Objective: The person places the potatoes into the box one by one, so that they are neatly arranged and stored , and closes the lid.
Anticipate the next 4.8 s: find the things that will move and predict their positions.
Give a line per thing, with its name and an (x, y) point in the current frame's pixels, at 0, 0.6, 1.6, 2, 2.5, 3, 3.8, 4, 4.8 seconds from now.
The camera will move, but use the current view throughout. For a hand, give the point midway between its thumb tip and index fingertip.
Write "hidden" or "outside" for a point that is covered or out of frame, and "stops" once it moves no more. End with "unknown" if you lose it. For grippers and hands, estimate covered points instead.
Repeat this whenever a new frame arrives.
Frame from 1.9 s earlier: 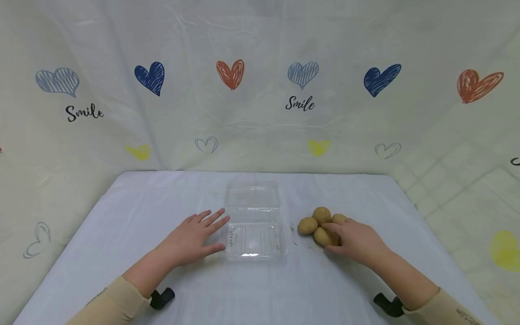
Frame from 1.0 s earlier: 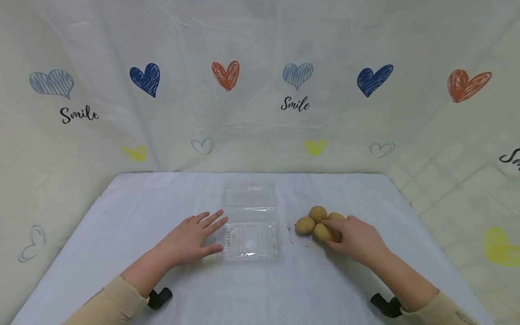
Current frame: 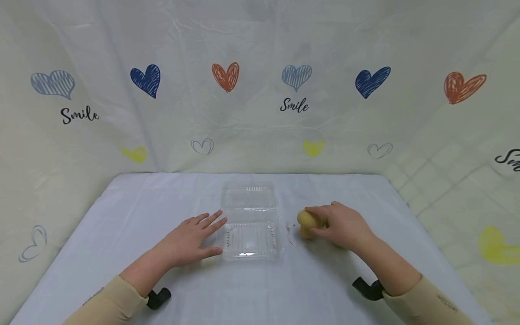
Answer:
oval yellow potato: (309, 219) (270, 220) (251, 236) (248, 241) (239, 245) stops
right hand: (316, 223) (276, 223) (258, 236) (256, 240) (246, 247) (242, 249) (244, 244) (248, 241) (289, 225)

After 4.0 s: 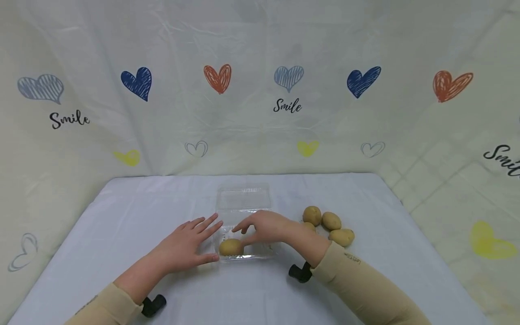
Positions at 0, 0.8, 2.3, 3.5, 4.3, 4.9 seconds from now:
small brownish potato: (308, 227) (308, 227) (305, 233) (297, 225) (255, 224) (247, 233)
right hand: (243, 242) (284, 225) (313, 233) (302, 227) (259, 226) (251, 233)

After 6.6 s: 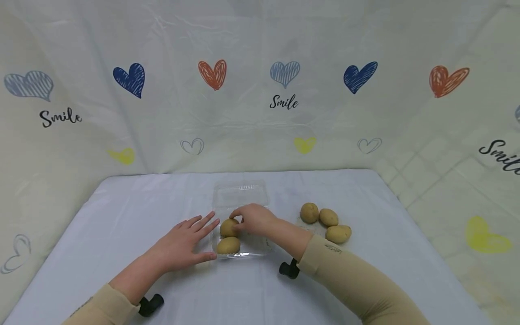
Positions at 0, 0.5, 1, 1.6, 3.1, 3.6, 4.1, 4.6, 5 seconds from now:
right hand: (238, 226) (234, 228) (241, 232) (241, 245) (254, 227) (296, 211) (317, 208) (314, 212) (314, 215)

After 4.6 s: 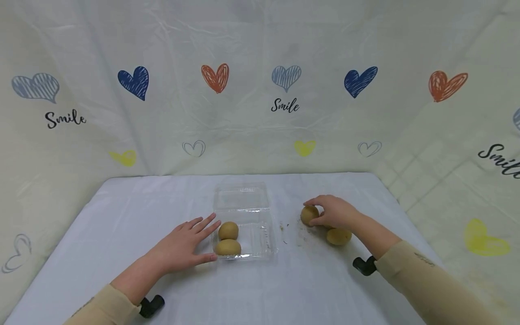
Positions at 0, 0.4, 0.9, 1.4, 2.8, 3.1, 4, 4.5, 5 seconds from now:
round brown potato: (310, 216) (310, 216) (310, 216) (309, 211) (254, 229) (253, 233) (247, 228) stops
right hand: (314, 215) (314, 217) (314, 218) (313, 212) (258, 233) (257, 236) (254, 229) (252, 228) (256, 223)

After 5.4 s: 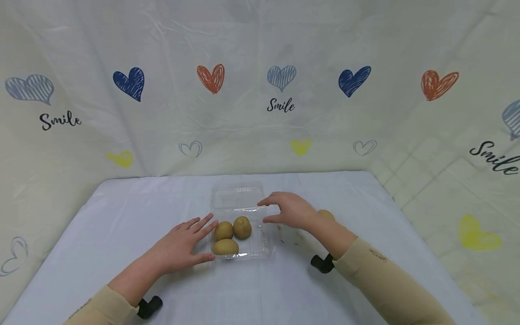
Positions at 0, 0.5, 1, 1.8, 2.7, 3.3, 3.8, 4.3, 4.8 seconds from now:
egg-shaped tan potato: (326, 215) (326, 215) (326, 215) (323, 219) (294, 208) (261, 217) (258, 223) stops
right hand: (268, 215) (306, 212) (330, 214) (327, 219) (298, 211) (265, 220) (261, 227) (263, 225) (264, 222)

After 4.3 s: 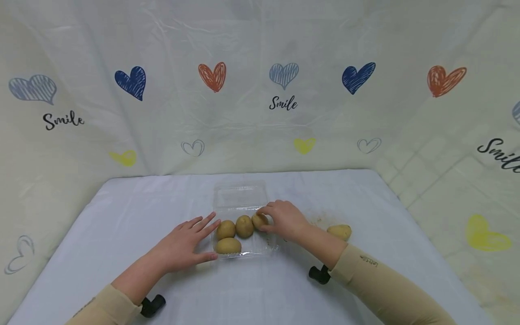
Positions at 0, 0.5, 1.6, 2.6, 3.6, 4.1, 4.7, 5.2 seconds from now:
oblong yellow potato: (339, 232) (339, 232) hidden (339, 233) (327, 228) (299, 222) (263, 227) (257, 242)
right hand: (266, 225) (266, 221) (316, 224) (344, 236) (331, 230) (303, 226) (268, 231) (261, 245)

